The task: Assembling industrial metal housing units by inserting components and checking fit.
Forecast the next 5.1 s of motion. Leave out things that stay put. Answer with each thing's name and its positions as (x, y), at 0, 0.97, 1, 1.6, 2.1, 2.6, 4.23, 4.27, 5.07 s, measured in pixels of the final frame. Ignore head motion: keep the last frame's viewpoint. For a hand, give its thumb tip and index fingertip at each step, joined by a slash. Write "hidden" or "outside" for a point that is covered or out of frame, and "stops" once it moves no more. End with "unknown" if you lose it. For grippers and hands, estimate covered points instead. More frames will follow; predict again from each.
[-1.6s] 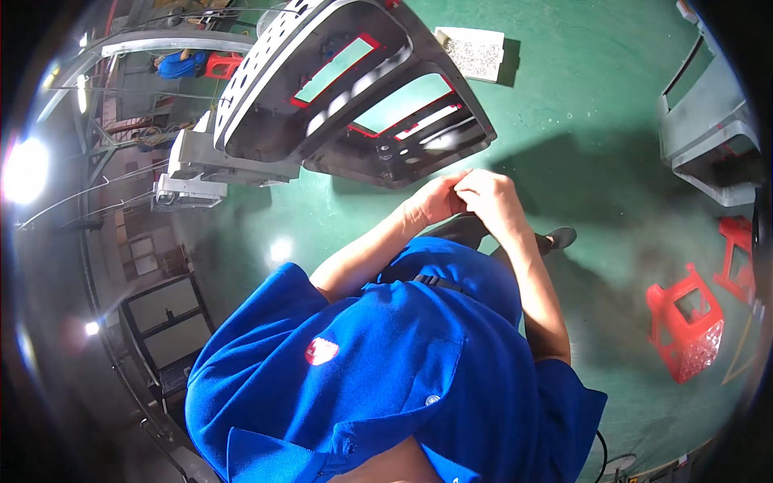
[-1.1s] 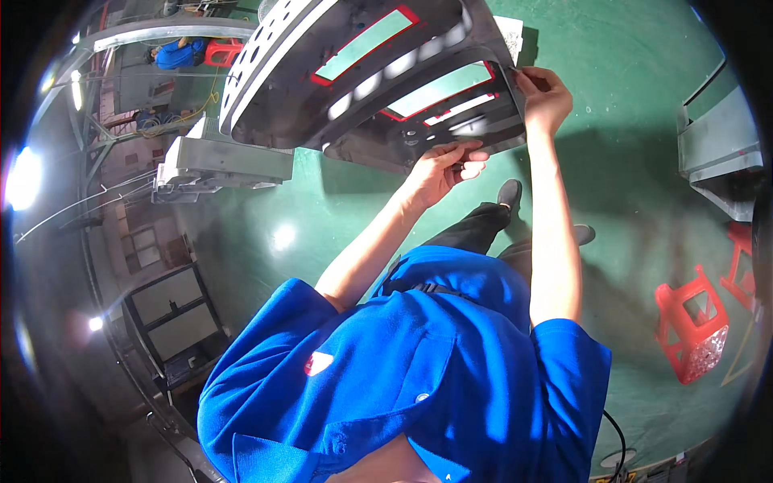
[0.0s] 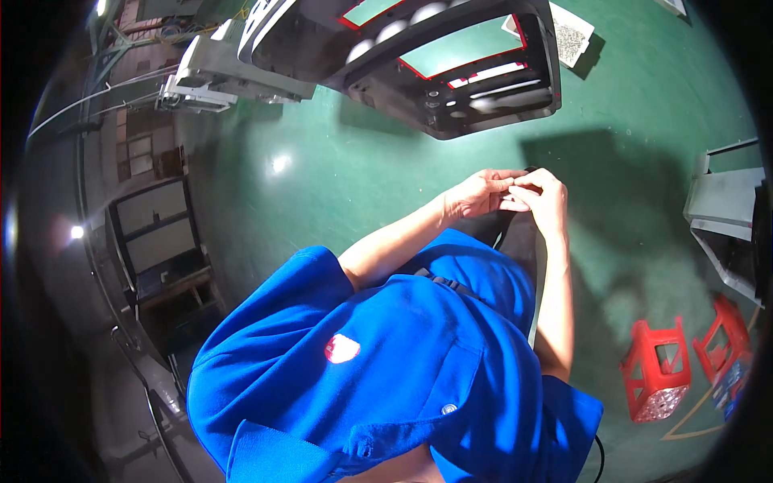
gray metal housing with red-edged cutouts: (417, 54) (408, 48) (408, 49) (410, 34) (399, 38) (424, 30) (440, 15) stops
left hand: (515, 177)/(532, 176) (459, 151)/(468, 141) (457, 153)/(466, 145) (429, 174)/(439, 167) (432, 180)/(444, 179) (469, 172)/(478, 177) (648, 174)/(647, 175) (648, 172)/(646, 173) (670, 148)/(671, 142)
right hand: (516, 188)/(521, 182) (552, 116)/(554, 114) (550, 116)/(552, 113) (544, 120)/(545, 123) (537, 110)/(539, 109) (531, 104)/(531, 102) unknown

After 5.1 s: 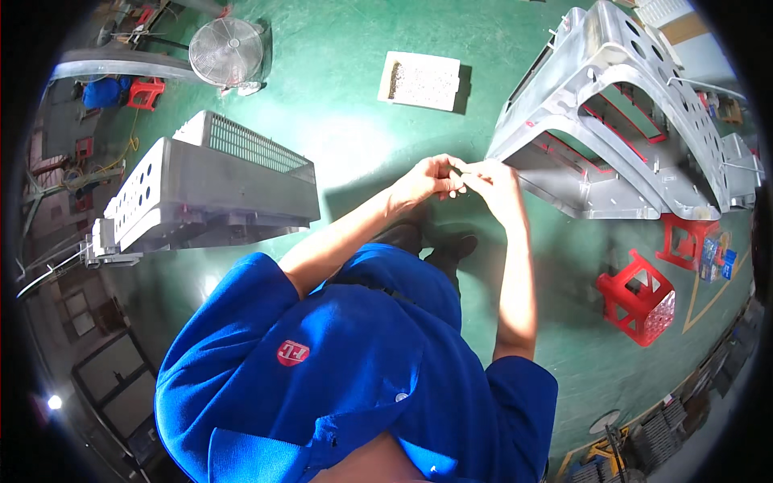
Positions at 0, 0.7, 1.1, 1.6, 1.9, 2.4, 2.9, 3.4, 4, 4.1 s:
gray metal housing with red-edged cutouts: (610, 127) (598, 131) (585, 138) (574, 145) (567, 143) (556, 130) (522, 111) (462, 122) (437, 166) (444, 164)
left hand: (461, 183)/(467, 169) (499, 128)/(508, 107) (489, 118)/(502, 105) (478, 159)/(493, 132) (475, 179)/(486, 147) (468, 181)/(478, 147) (449, 159)/(459, 150) (420, 211)/(429, 200) (397, 265)/(409, 226) (401, 264)/(415, 226)
right hand: (473, 174)/(473, 167) (465, 163)/(465, 161) (468, 155)/(468, 153) (476, 178)/(475, 177) (474, 179)/(473, 178) (477, 174)/(475, 175) (472, 173)/(469, 177) (425, 225)/(429, 218) (418, 245)/(424, 242) (420, 242)/(427, 238)

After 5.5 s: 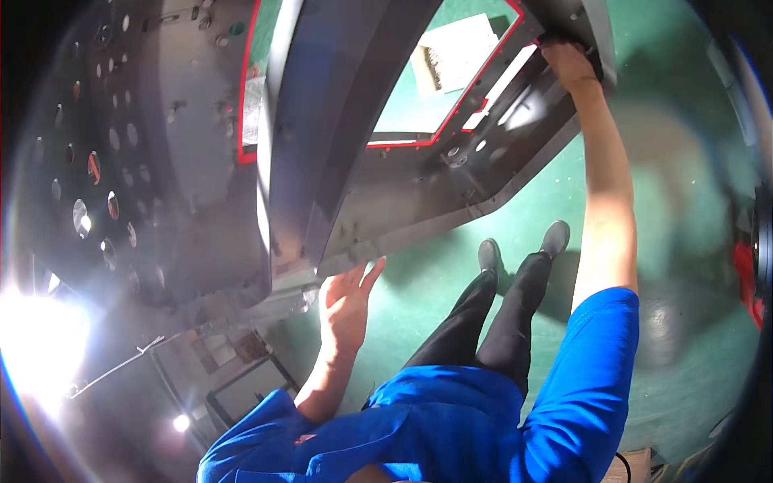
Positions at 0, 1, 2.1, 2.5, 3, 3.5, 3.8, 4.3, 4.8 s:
gray metal housing with red-edged cutouts: (320, 139) (338, 123) (317, 120) (317, 115) (317, 115) (320, 116) (326, 123) hidden hidden
left hand: (361, 301)/(353, 264) (369, 300)/(369, 249) (374, 303)/(362, 253) (373, 303)/(364, 261) (374, 303)/(366, 267) (375, 295)/(366, 268) (378, 273)/(365, 259) (542, 189)/(541, 183) unknown
right hand: (546, 52)/(548, 52) (391, 173)/(396, 170) (373, 181)/(374, 183) (372, 189)/(373, 183) (371, 186)/(371, 188) (378, 177)/(374, 180) (506, 176)/(496, 182) (747, 241)/(744, 239) unknown

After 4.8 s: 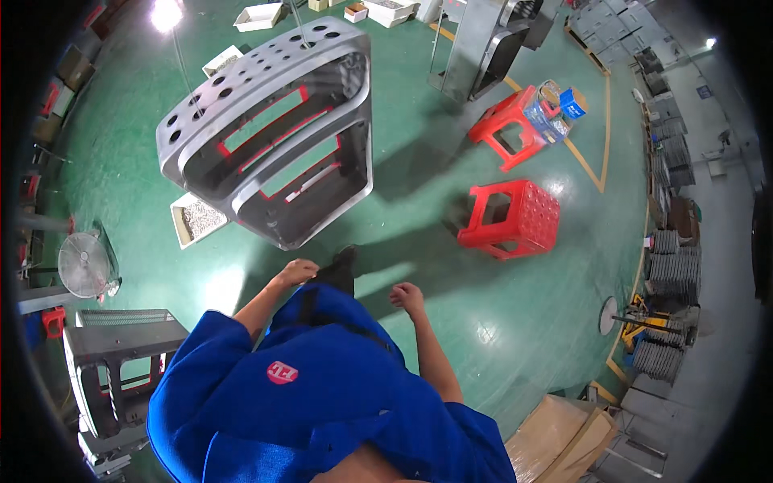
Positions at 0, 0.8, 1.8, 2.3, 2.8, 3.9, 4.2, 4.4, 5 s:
handful of small white plugs: hidden hidden hidden (553, 91) (570, 104) (447, 282) (389, 310) (336, 342) (273, 445)
small white plug: hidden hidden hidden hidden hidden (392, 206) (335, 228) (292, 278) (206, 395)
left hand: (314, 273)/(317, 270) (521, 133)/(520, 135) (544, 110)/(541, 107) (555, 87)/(557, 91) (573, 98)/(575, 103) (427, 282)/(437, 275) (368, 307)/(381, 307) (311, 342)/(326, 342) (259, 445)/(266, 445)
right hand: (395, 289)/(392, 290) (514, 254)/(511, 257) (542, 198)/(534, 202) (550, 197)/(545, 200) (584, 109)/(580, 108) (395, 203)/(392, 201) (328, 222)/(329, 225) (282, 276)/(285, 276) (202, 394)/(201, 390)

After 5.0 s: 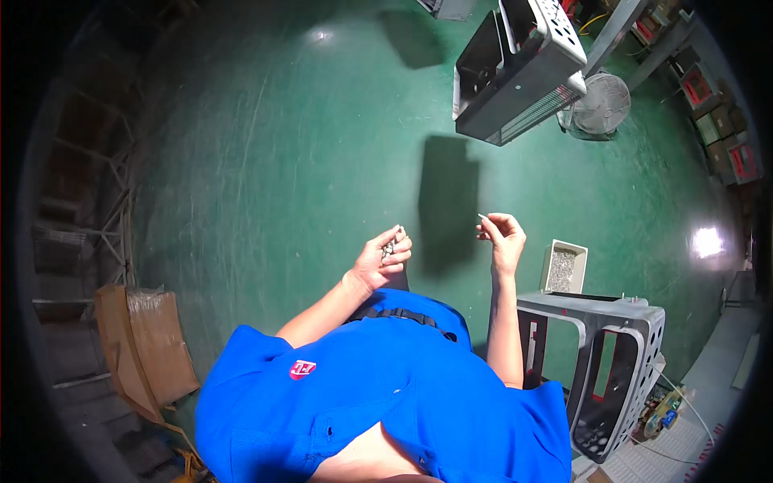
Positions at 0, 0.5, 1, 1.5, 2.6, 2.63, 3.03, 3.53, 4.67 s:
gray metal housing with red-edged cutouts: (517, 72) (517, 72) (517, 72) (517, 81) (514, 47) stops
gray metal housing with red-edged cutouts: (592, 368) (592, 368) (592, 368) (592, 368) (592, 368) (592, 368) (592, 368) (577, 350) (609, 332)
handful of small white plugs: (390, 248) (409, 118) (475, 48) (491, 35) (494, 47) (498, 51) (513, 108) (524, 129) (545, 163)
small white plug: (482, 217) (509, 116) (543, 50) (544, 53) hidden hidden hidden hidden hidden
left hand: (397, 226)/(395, 240) (417, 104)/(414, 111) (483, 44)/(479, 46) (506, 35)/(497, 34) (512, 50)/(504, 52) (514, 53)/(505, 54) (532, 117)/(518, 113) (542, 144)/(531, 137) (559, 171)/(551, 169)
right hand: (488, 217)/(490, 216) (510, 117)/(514, 117) (543, 56)/(546, 54) (542, 57)/(543, 52) (514, 50)/(515, 53) (514, 53)/(515, 56) (526, 129)/(529, 130) (542, 279)/(538, 283) (556, 190)/(554, 192)

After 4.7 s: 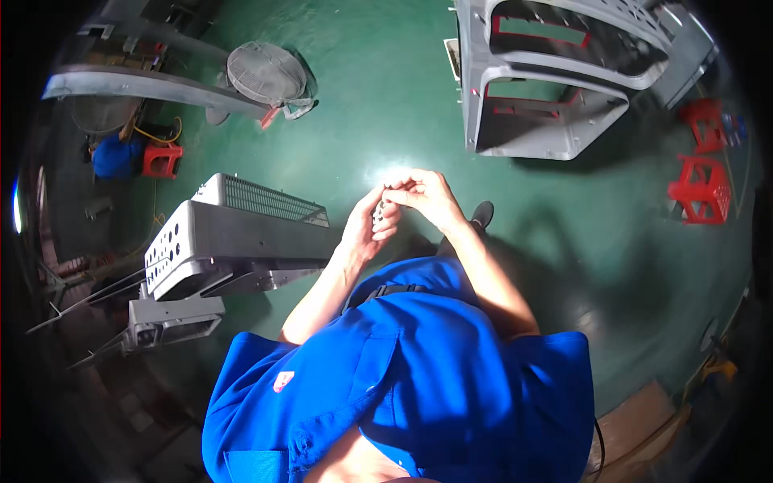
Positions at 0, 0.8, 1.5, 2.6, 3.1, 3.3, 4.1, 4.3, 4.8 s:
gray metal housing with red-edged cutouts: (556, 72) (556, 72) (513, 92) (503, 56) (510, 54) (510, 54) (517, 45) stops
handful of small white plugs: (380, 210) (395, 121) (394, 74) (399, 90) (545, 163) (565, 147) (484, 17) (483, 15) (477, 17)
left hand: (380, 188)/(384, 202) (398, 102)/(399, 114) (405, 57)/(407, 64) (405, 75)/(407, 85) (556, 130)/(555, 155) (575, 121)/(576, 141) outside/(487, 10) outside/(486, 10) outside/(479, 12)
right hand: (401, 181)/(402, 180) (484, 132)/(483, 139) (479, 82)/(492, 82) (464, 72)/(480, 72) (571, 153)/(578, 155) (594, 137)/(600, 142) (553, 39)/(560, 39) (552, 36)/(559, 35) (538, 27)/(544, 28)

